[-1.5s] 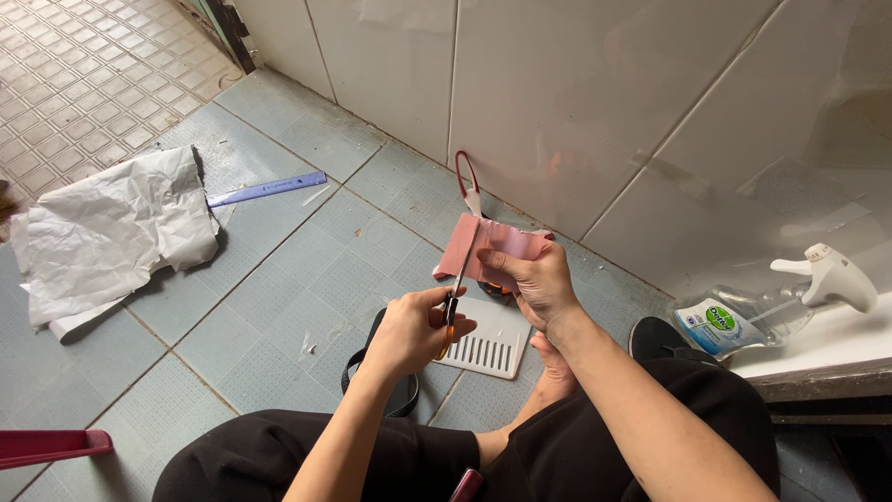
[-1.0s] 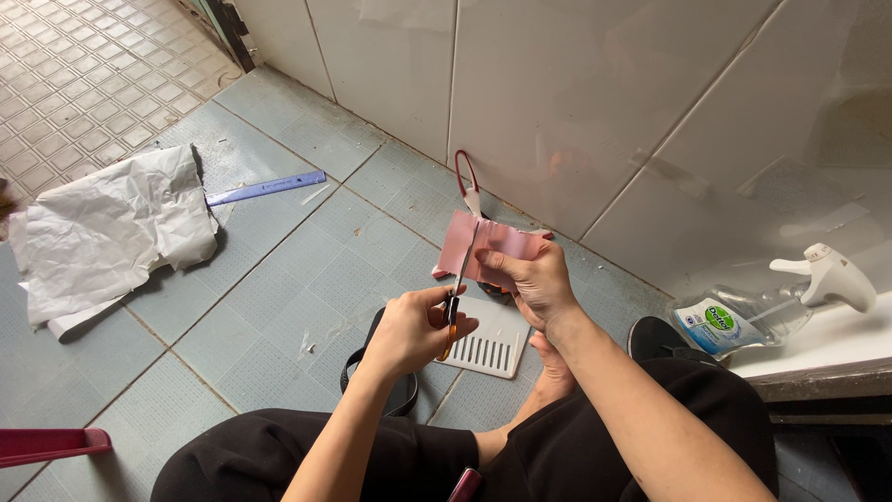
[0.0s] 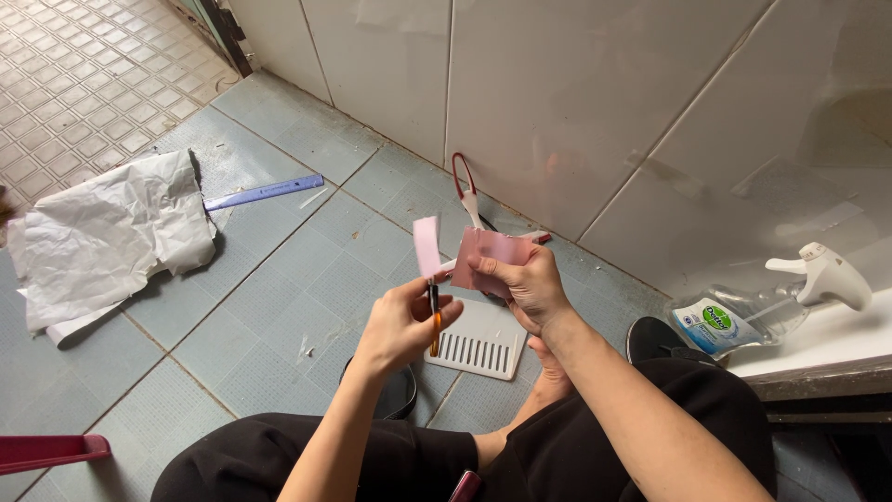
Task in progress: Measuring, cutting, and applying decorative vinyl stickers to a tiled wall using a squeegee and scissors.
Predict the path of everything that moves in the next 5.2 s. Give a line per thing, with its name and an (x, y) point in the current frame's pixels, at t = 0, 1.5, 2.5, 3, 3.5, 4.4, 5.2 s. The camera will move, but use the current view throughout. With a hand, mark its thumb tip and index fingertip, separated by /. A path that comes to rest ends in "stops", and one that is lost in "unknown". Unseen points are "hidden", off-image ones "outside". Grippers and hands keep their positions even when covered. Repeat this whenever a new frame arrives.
pink vinyl square: (489, 259) (475, 224) (469, 270) (491, 293) (565, 267) (742, 86) outside
orange-handled scissors: (433, 300) (459, 352) stops
small rectangular pink vinyl strip: (426, 245) (484, 330) stops
left hand: (458, 308)/(447, 279) (447, 330)/(436, 323) (448, 287)/(450, 289) (446, 277)/(462, 282) (547, 275)/(524, 223) (693, 73)/(675, 75) outside
right hand: (478, 260)/(481, 251) (535, 218)/(474, 235) (476, 261)/(465, 258) (491, 283)/(497, 270) (609, 271)/(592, 237) (813, 100)/(817, 79) outside

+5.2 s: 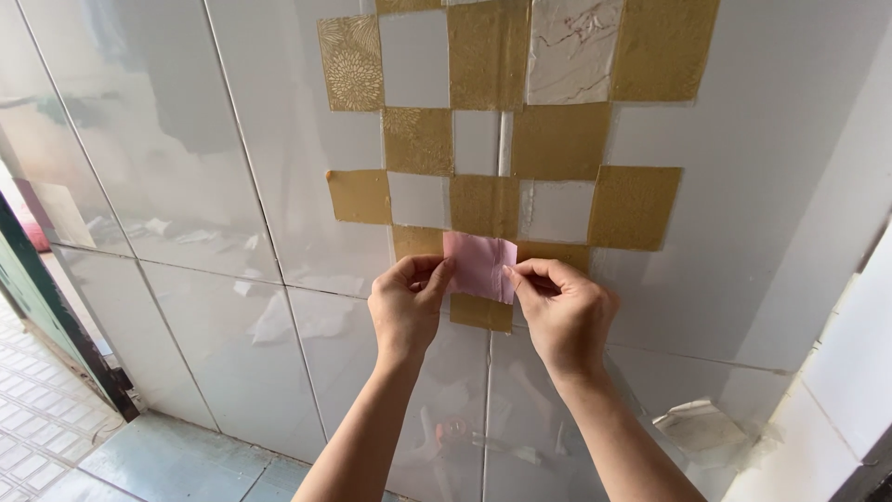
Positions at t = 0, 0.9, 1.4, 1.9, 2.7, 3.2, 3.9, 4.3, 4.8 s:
pink vinyl square: (479, 266) (483, 263) (481, 315) outside outside outside outside stops
left hand: (449, 262)/(443, 262) (443, 258)/(437, 262) (408, 315)/(433, 321) outside outside outside outside outside outside
right hand: (512, 267)/(519, 269) (515, 259)/(523, 263) (511, 328)/(518, 321) outside outside outside outside stops

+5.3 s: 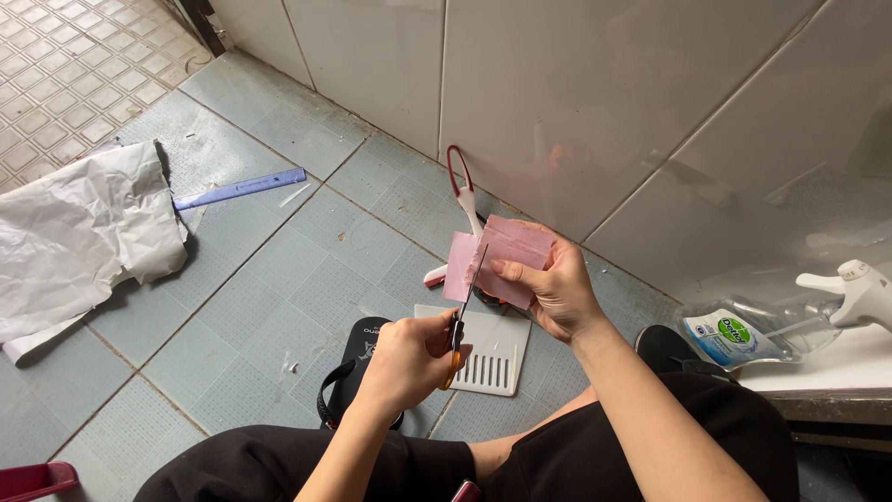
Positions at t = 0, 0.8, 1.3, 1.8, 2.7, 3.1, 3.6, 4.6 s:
orange-handled scissors: (457, 328) (460, 321) (457, 320) (459, 320) (457, 316) (455, 313) (454, 312) (426, 312)
small rectangular pink vinyl strip: (459, 266) (462, 263) (460, 261) (464, 261) (459, 254) (458, 253) (462, 253) (422, 264)
thin curled pink vinyl sliver: hidden hidden hidden hidden (474, 252) (470, 252) (471, 252) (438, 256)
left hand: (466, 348)/(465, 318) (467, 347)/(462, 309) (469, 343)/(464, 308) (472, 344)/(466, 317) (476, 339)/(468, 309) (474, 336)/(464, 310) (471, 334)/(461, 300) (442, 321)/(417, 330)
right hand: (503, 262)/(501, 227) (505, 258)/(505, 227) (500, 260)/(501, 225) (500, 259)/(501, 226) (492, 269)/(490, 232) (486, 276)/(487, 236) (481, 279)/(481, 239) (495, 266)/(487, 253)

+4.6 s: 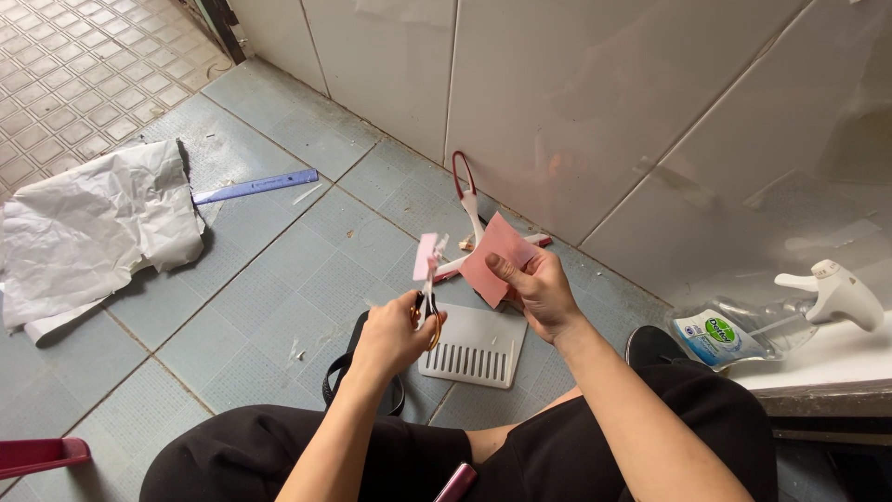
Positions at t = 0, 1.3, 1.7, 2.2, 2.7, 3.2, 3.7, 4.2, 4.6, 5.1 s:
pink vinyl square: (498, 258) (462, 279) (457, 278) (447, 279) (461, 283) (464, 288) (467, 291) (489, 266) (490, 265) (521, 244)
orange-handled scissors: (426, 303) (435, 351) (435, 351) (435, 351) (435, 351) (435, 351) (435, 351) (435, 351) (444, 351) (450, 318)
small rectangular pink vinyl strip: (424, 257) (465, 322) (465, 322) (465, 322) (465, 322) (465, 322) (465, 322) (465, 322) (465, 322) (461, 257)
left hand: (441, 312)/(417, 320) (437, 287)/(446, 292) (438, 287)/(441, 286) (429, 286)/(431, 279) (440, 296)/(440, 299) (443, 295)/(446, 292) (439, 294)/(440, 291) (462, 330)/(455, 316) (428, 373)/(424, 343) (450, 350)/(435, 324)
right hand: (492, 259)/(484, 248) (496, 306)/(465, 284) (469, 286)/(464, 254) (469, 291)/(466, 255) (485, 268)/(489, 242) (468, 289)/(466, 261) (470, 288)/(466, 271) (481, 273)/(475, 255) (479, 273)/(474, 248) (507, 255)/(508, 241)

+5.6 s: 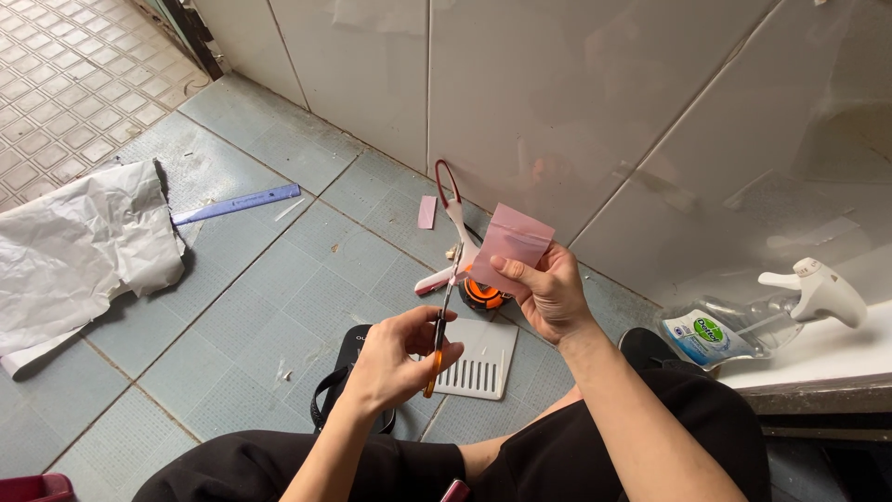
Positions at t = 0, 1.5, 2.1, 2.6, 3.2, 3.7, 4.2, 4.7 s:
pink vinyl square: (511, 250) (507, 248) (485, 229) (570, 215) (479, 230) (467, 230) (518, 215) (504, 238)
orange-handled scissors: (440, 325) (417, 310) (440, 309) (435, 323) (433, 371) stops
thin curled pink vinyl sliver: (454, 276) (423, 251) (445, 298) (515, 244) (459, 290) (420, 251) hidden hidden
left hand: (457, 348)/(451, 326) (439, 331)/(432, 305) (440, 347)/(426, 303) (429, 346)/(416, 305) (444, 317)/(433, 288) (427, 238)/(422, 230) (421, 258)/(433, 252) (437, 474)/(427, 457)
right hand: (503, 258)/(504, 239) (499, 258)/(501, 241) (462, 294)/(501, 208) (528, 243)/(585, 204) (465, 286)/(503, 214) (459, 287)/(476, 219) (520, 221)/(521, 213) (509, 247)/(514, 233)

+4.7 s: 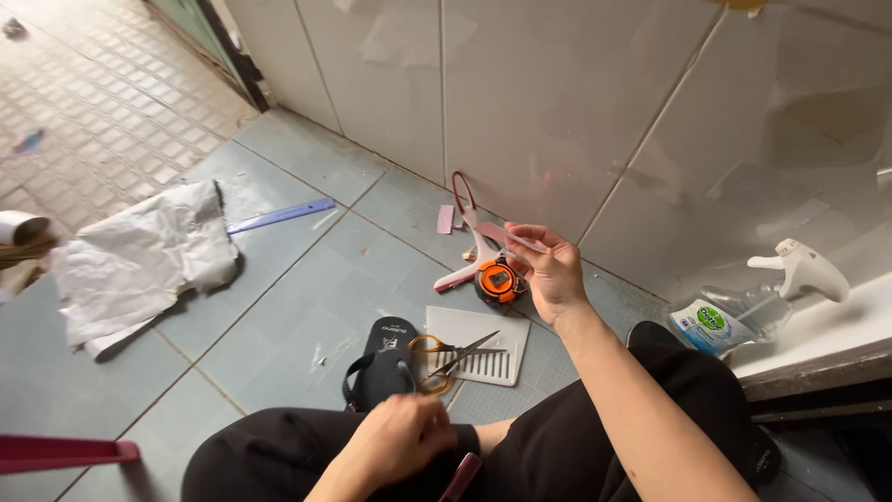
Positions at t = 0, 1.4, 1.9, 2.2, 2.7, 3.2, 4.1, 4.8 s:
pink vinyl square: (507, 237) (493, 258) (461, 290) (461, 309) (470, 280) (479, 271) stops
orange-handled scissors: (449, 358) (418, 294) (412, 291) (402, 284) (407, 285) (425, 311) stops
left hand: (448, 447)/(440, 433) (441, 316)/(434, 282) (445, 312)/(435, 292) (436, 308)/(426, 287) (438, 301)/(431, 281) (422, 346)/(429, 301) (430, 338)/(436, 310) (428, 341)/(435, 307)
right hand: (512, 245)/(516, 233) (488, 257)/(488, 246) (456, 295)/(455, 272) (459, 309)/(457, 291) (461, 277)/(462, 267) (474, 267)/(476, 257) (468, 272)/(468, 259) (467, 274)/(469, 261)

